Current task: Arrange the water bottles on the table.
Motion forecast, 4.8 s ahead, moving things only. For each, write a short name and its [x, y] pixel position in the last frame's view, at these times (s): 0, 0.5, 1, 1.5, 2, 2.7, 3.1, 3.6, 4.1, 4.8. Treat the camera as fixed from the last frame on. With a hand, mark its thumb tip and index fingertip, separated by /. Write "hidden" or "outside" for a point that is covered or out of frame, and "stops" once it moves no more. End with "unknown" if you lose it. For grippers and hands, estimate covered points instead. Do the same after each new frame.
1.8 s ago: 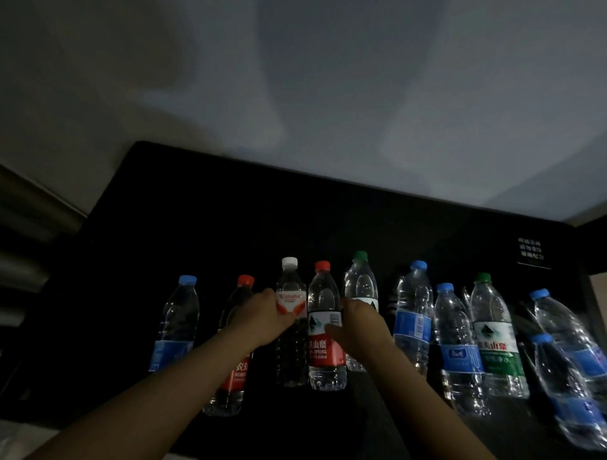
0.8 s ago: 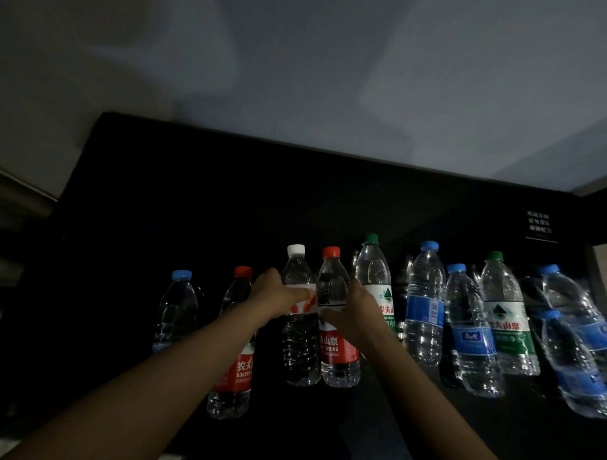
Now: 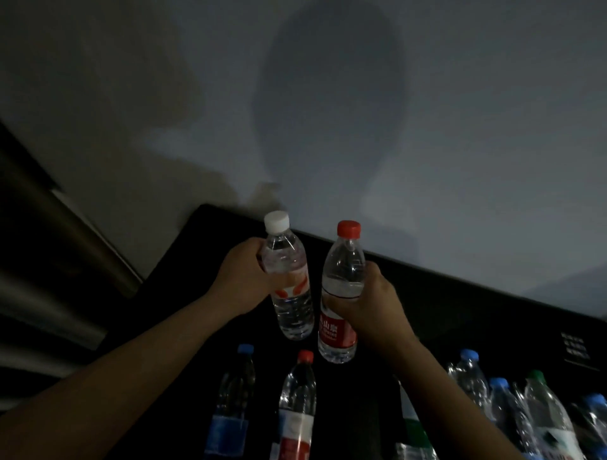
white-capped water bottle: [287, 278] [221, 215] [218, 195] stops
red-capped water bottle: [341, 293] [288, 247] [270, 235] [264, 207] [254, 197] [254, 203] stops
red-capped water bottle: [297, 415] [297, 415] [297, 415] [297, 415] [297, 415] [297, 415] [297, 415] [297, 415] [297, 415] [293, 434]
green-capped water bottle: [414, 422] [414, 422] [414, 422] [414, 422] [414, 422] [414, 422] [414, 422] [414, 422] [414, 422] [417, 404]
left hand: [302, 280]/[286, 256] [237, 220]/[226, 211] [230, 197]/[224, 188] [230, 196]/[221, 186] [228, 195]/[220, 182] [228, 196]/[220, 183] [229, 223]/[214, 204] [277, 330]/[266, 294] [321, 399]/[314, 354] [319, 405]/[302, 367]
right hand: [322, 296]/[344, 268] [268, 250]/[289, 224] [253, 240]/[271, 213] [249, 207]/[266, 190] [239, 197]/[255, 183] [241, 209]/[255, 191] [259, 250]/[275, 230] [323, 345]/[329, 324] [382, 404]/[390, 384] [409, 391]/[431, 371]

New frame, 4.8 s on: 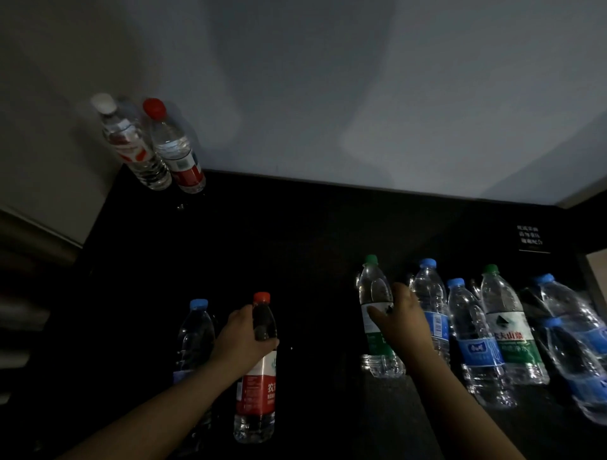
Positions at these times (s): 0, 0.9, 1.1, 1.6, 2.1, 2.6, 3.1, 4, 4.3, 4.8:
red-capped water bottle: [257, 370] [259, 352] [257, 317] [195, 272] [194, 203] [226, 152] stops
green-capped water bottle: [378, 318] [367, 311] [349, 294] [280, 206] [267, 177] [280, 168] [280, 167] [267, 152] [265, 160] [260, 167]
left hand: [280, 339]/[260, 308] [279, 328]/[267, 314] [272, 301]/[265, 281] [196, 248]/[183, 227] [195, 181]/[178, 162] [228, 147]/[205, 127] [231, 152]/[206, 128] [227, 152]/[205, 128] [227, 153]/[204, 130] [229, 156]/[207, 135]
right hand: [369, 308]/[390, 285] [350, 298]/[365, 281] [333, 284]/[346, 262] [258, 201]/[274, 176] [242, 171]/[258, 147] [258, 160]/[273, 131] [258, 161]/[272, 132] [245, 152]/[260, 121] [244, 158]/[260, 132] [257, 171]/[277, 144]

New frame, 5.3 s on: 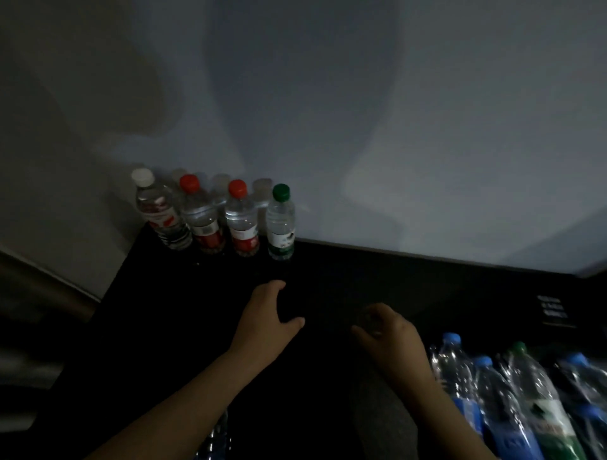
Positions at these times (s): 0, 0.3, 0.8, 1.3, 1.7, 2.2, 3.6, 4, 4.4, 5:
green-capped water bottle: [543, 406] [543, 406] [543, 406] [543, 406] [545, 408] [542, 405] [461, 306] [359, 264] [328, 232] [326, 223]
blue-capped water bottle: [504, 415] [504, 415] [504, 415] [504, 415] outside outside [392, 375] [271, 345] [244, 314] [249, 291]
left hand: [305, 317]/[285, 280] [385, 378]/[372, 335] [501, 449]/[494, 412] [542, 444]/[538, 437] [531, 417]/[519, 421] [531, 417]/[498, 396] [379, 345]/[358, 316] [277, 328]/[255, 301] [254, 310]/[238, 284] [260, 296]/[243, 271]
right hand: [353, 330]/[359, 312] [424, 394]/[432, 379] outside [583, 454]/[595, 442] [556, 434]/[569, 426] [541, 430]/[550, 422] [465, 340]/[449, 310] [344, 292]/[360, 265] [311, 252]/[334, 236] [309, 239]/[330, 226]

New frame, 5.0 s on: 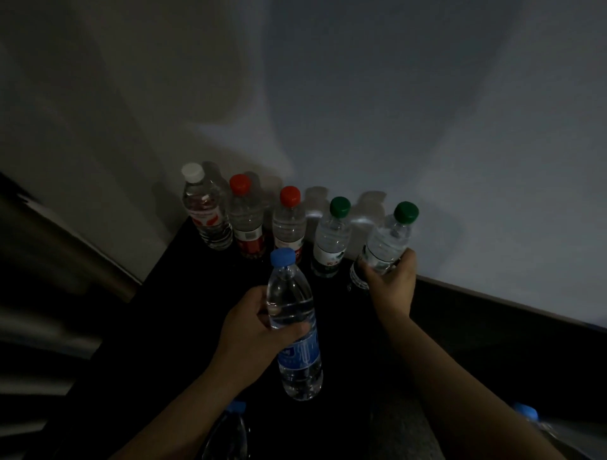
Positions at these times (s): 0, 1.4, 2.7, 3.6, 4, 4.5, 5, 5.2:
green-capped water bottle: [384, 247] [373, 258] stops
blue-capped water bottle: [228, 434] [228, 434] [228, 434] [228, 434] outside outside outside outside
blue-capped water bottle: [531, 420] [531, 420] [531, 420] [531, 420] [531, 420] [531, 420] [531, 420] outside
blue-capped water bottle: [294, 325] [408, 315] [430, 275] stops
left hand: [303, 327]/[286, 293] [421, 335]/[410, 295] [426, 311]/[403, 276] outside/[203, 433] outside outside/[235, 457] outside/[368, 433] outside/[403, 429]
right hand: [361, 262]/[388, 250] [461, 407]/[473, 385] [489, 437]/[499, 416] outside/[323, 440] outside outside outside outside

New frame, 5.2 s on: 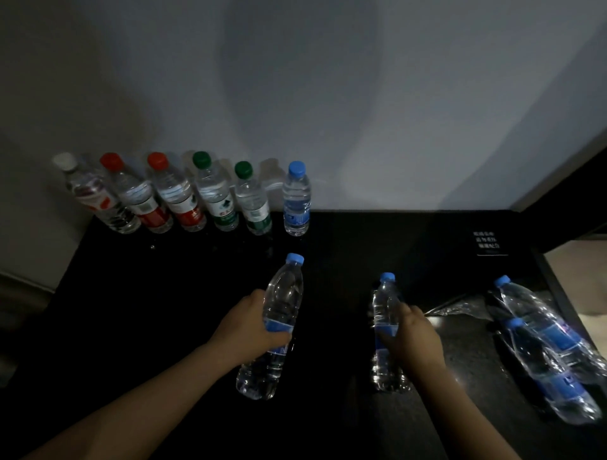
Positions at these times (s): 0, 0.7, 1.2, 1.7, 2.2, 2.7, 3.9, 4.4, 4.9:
blue-capped water bottle: [273, 328] [329, 264] [342, 212] [340, 211] [339, 211] stops
blue-capped water bottle: [389, 332] [384, 337] [385, 338] [389, 329] [397, 222] [388, 208] stops
left hand: [295, 331]/[276, 302] [347, 273]/[331, 244] [359, 227]/[340, 200] [357, 224]/[335, 196] [355, 224]/[335, 199] [353, 221]/[332, 196] [368, 251]/[358, 233] [453, 312]/[449, 292] [519, 361]/[504, 338]
right hand: [377, 328]/[392, 308] [371, 323]/[399, 302] [374, 320]/[399, 299] [377, 314]/[395, 296] [383, 227]/[407, 207] [373, 215]/[399, 193] [425, 280]/[433, 267] [514, 359]/[523, 344] [596, 382]/outside

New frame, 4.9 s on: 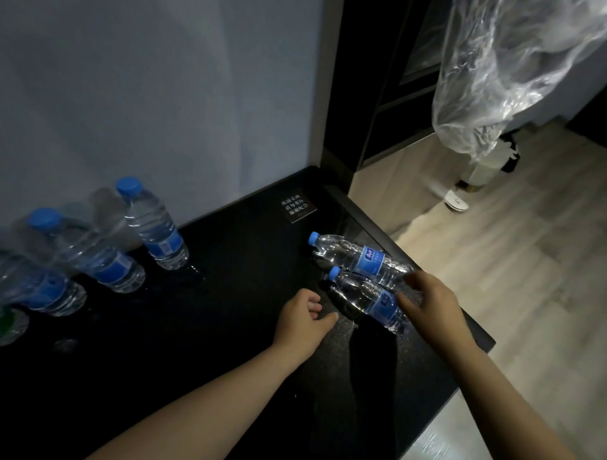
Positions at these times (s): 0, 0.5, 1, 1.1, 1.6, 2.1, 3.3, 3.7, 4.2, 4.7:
blue-capped water bottle: [372, 301] [372, 301] [373, 300] [373, 300] [350, 300] [234, 265] [137, 290] [151, 282] [208, 236] [245, 193]
blue-capped water bottle: [362, 259] [357, 256] [360, 248] [359, 248] [357, 254] [308, 215] [190, 200] stops
left hand: [337, 314]/[322, 298] [357, 293]/[337, 292] [363, 274]/[340, 281] [363, 275]/[343, 281] [342, 284]/[321, 279] [240, 259]/[217, 236] [153, 291]/[127, 264] [165, 283]/[140, 258] [222, 237]/[201, 207] [252, 192]/[237, 170]
right hand: [395, 294]/[399, 276] [376, 269]/[377, 248] [376, 264]/[379, 242] [376, 263]/[379, 243] [369, 276]/[376, 261] [307, 245]/[315, 227] [193, 231]/[207, 205] [208, 237]/[229, 205] [293, 255]/[294, 242] [310, 276]/[308, 262]

